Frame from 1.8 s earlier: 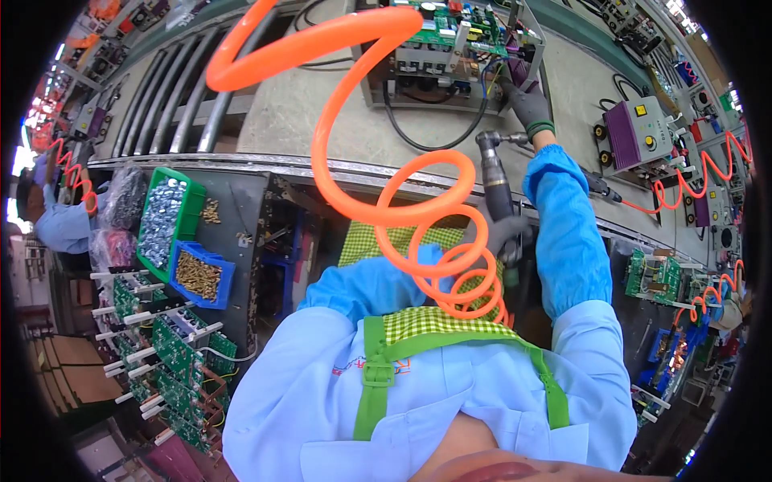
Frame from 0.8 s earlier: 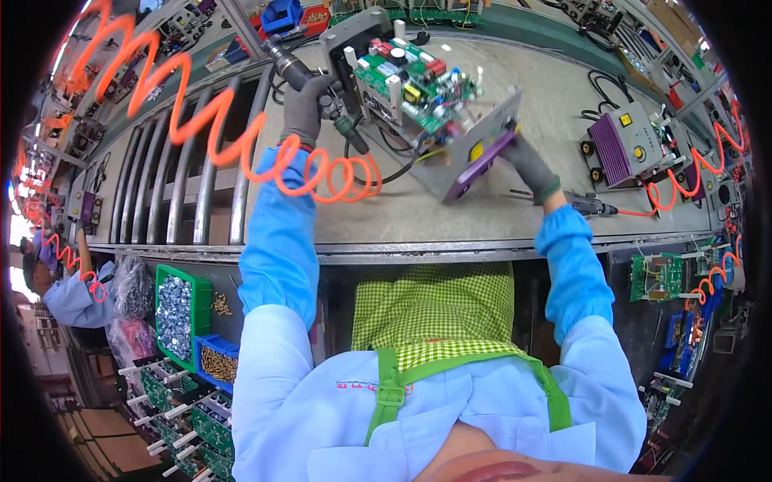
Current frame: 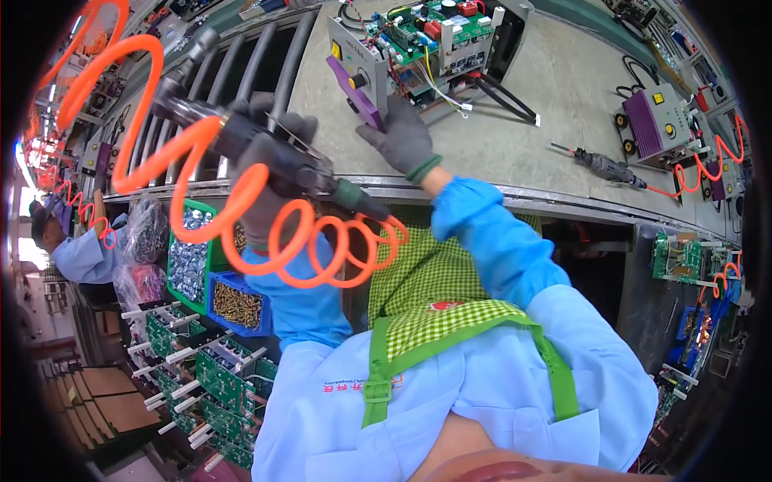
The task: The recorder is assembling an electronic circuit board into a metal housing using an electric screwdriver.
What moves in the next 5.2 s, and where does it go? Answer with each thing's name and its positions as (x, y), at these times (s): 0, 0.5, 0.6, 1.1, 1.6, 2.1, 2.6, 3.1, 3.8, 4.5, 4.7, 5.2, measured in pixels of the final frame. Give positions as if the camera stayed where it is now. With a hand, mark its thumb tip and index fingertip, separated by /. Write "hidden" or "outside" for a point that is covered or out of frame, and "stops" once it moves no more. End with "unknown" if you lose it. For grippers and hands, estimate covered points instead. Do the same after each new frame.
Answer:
open welder chassis with circuit boards and purple front panel: (425, 54) (433, 82) (433, 82) (423, 68) (408, 71) (405, 71) (400, 69) (400, 70) (412, 66) (418, 43) stops
black right-angle pneumatic wrench: (259, 147) (412, 213) (434, 211) (479, 169) (433, 149) (426, 147) (428, 144) (428, 143) (425, 143) (230, 108) (132, 194) (171, 245)
left hand: (267, 134)/(242, 102) (427, 222)/(417, 195) (444, 229)/(436, 197) (404, 126)/(376, 102) (383, 119)/(362, 95) (393, 129)/(373, 104) (393, 133)/(368, 104) (394, 133)/(374, 107) (390, 122)/(369, 97) (247, 145)/(225, 116) (152, 210)/(139, 202) (177, 263)/(166, 262)
right hand: (366, 130)/(381, 103) (432, 242)/(410, 205) (447, 252)/(443, 214) (469, 189)/(463, 171) (413, 162)/(419, 151) (409, 164)/(418, 151) (410, 161)/(416, 155) (409, 161)/(415, 156) (409, 159)/(415, 151) (556, 139)/(506, 135) (610, 150)/(599, 138) (611, 178)/(618, 150)

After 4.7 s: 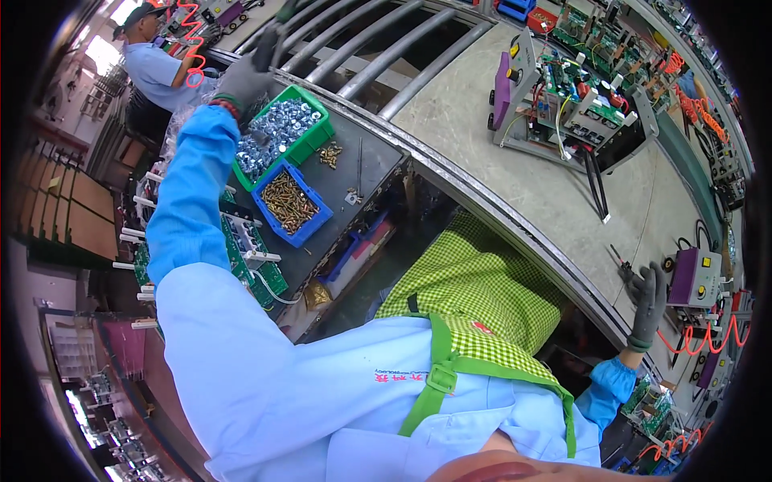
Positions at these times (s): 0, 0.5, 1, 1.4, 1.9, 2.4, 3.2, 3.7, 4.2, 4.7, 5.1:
black right-angle pneumatic wrench: (265, 48) (253, 119) (248, 130) stops
grey straight pneumatic screwdriver: (631, 283) (631, 283) (656, 287) (668, 251) (515, 254) (553, 282) (548, 286) (555, 283) (568, 255) (562, 238) (560, 236)
left hand: (273, 74)/(264, 60) (247, 137)/(236, 129) (288, 203)/(285, 189) (287, 200)/(282, 193) (436, 120)/(442, 109) (582, 170)/(584, 174) (581, 181)/(583, 182) (590, 190)/(592, 192) (566, 189)/(565, 178) (570, 189)/(572, 168) (578, 165)/(578, 161)
right hand: (653, 276)/(649, 264) (635, 309)/(653, 290) (673, 310)/(677, 287) (650, 295)/(651, 265) (525, 308)/(513, 297) (549, 319)/(544, 314) (546, 313)/(544, 309) (560, 311)/(547, 307) (575, 273)/(562, 273) (571, 248)/(556, 254) (570, 247)/(555, 253)

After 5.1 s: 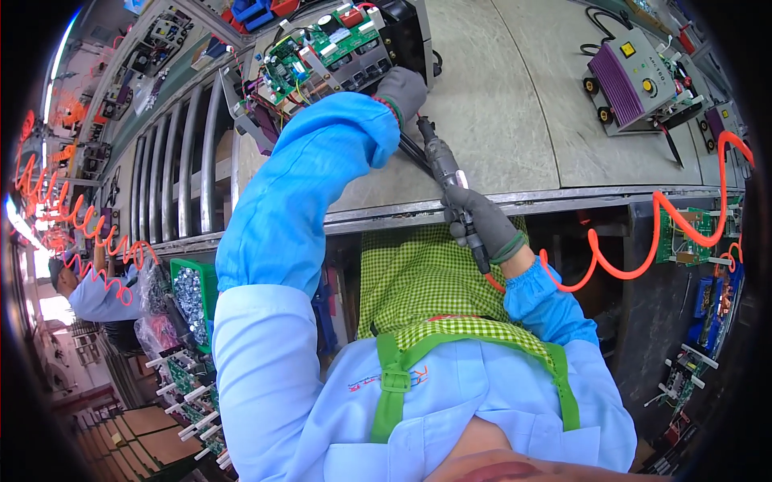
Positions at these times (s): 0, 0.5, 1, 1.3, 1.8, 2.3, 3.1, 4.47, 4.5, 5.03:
grey straight pneumatic screwdriver: (448, 175) (451, 169) (452, 174) (486, 204) (430, 251) (423, 256) (416, 259) (409, 267) (405, 266) (388, 270)
left hand: (409, 92)/(407, 89) (412, 97)/(410, 93) (431, 75)/(430, 79) (417, 143)/(419, 140) (228, 289)/(227, 279) (240, 290)/(239, 284) (248, 289)/(246, 281) (247, 276)/(245, 265) (252, 269)/(251, 256) (272, 208)/(290, 213)
right hand: (453, 189)/(446, 204) (458, 179)/(454, 201) (455, 177)/(448, 196) (491, 236)/(487, 228) (455, 296)/(448, 277) (445, 297)/(441, 280) (442, 301)/(438, 284) (433, 305)/(430, 287) (431, 306)/(429, 288) (422, 320)/(412, 291)

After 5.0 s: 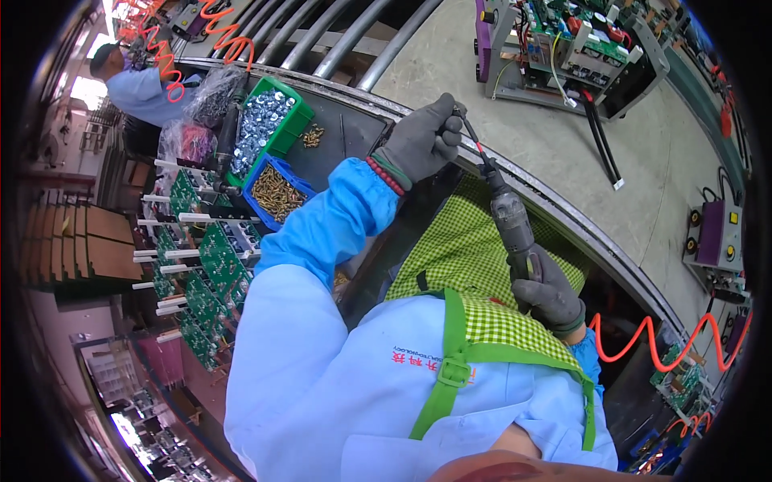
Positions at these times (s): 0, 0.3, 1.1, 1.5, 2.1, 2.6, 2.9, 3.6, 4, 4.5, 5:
grey straight pneumatic screwdriver: (513, 225) (510, 226) (517, 229) (526, 230) (545, 222) (548, 202) (542, 198) (537, 195) (522, 183) (516, 176) (513, 174)
left hand: (449, 96)/(460, 112) (451, 100)/(463, 118) (343, 178)/(338, 169) (341, 185)/(335, 179) (480, 98)/(497, 92) (506, 86)/(507, 84) (505, 82)/(508, 82) (502, 80)/(499, 78) (506, 77)/(506, 78) (497, 68)/(497, 69) (499, 70)/(498, 70)
right hand: (517, 288)/(513, 258) (514, 284)/(509, 261) (532, 276)/(513, 261) (537, 272)/(518, 258) (534, 258)/(525, 249) (533, 243)/(525, 235) (528, 232)/(522, 229) (521, 222)/(515, 225) (508, 205)/(500, 208) (503, 196)/(494, 198) (497, 189)/(488, 201)

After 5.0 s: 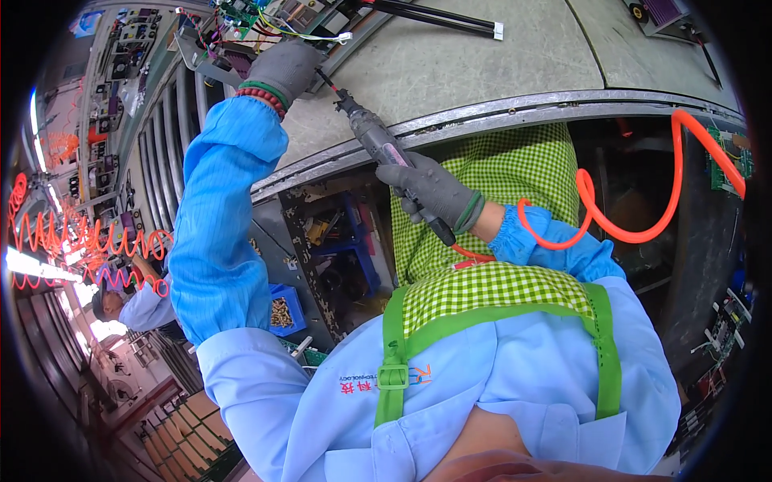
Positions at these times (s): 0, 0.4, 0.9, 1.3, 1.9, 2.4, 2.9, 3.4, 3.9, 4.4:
open welder chassis with circuit boards and purple front panel: (287, 24) (287, 24) (287, 24) (287, 24) outside outside outside stops
grey straight pneumatic screwdriver: (382, 145) (371, 151) (369, 149) (493, 202) (653, 128) stops
left hand: (300, 63)/(304, 61) (300, 67)/(306, 63) (300, 67)/(305, 63) (326, 112)/(320, 108) (297, 79)/(284, 71) (317, 66)/(291, 54) (456, 116)/(507, 110) (406, 49)/(437, 56) (538, 93)/(542, 97) (547, 83)/(550, 92)
right hand: (380, 175)/(391, 183) (369, 166)/(380, 186) (365, 162)/(375, 180) (554, 225)/(549, 194) (644, 107)/(662, 108) (575, 83)/(576, 67) (465, 125)/(472, 80) (700, 189)/(719, 184) (742, 192)/(737, 174) unknown

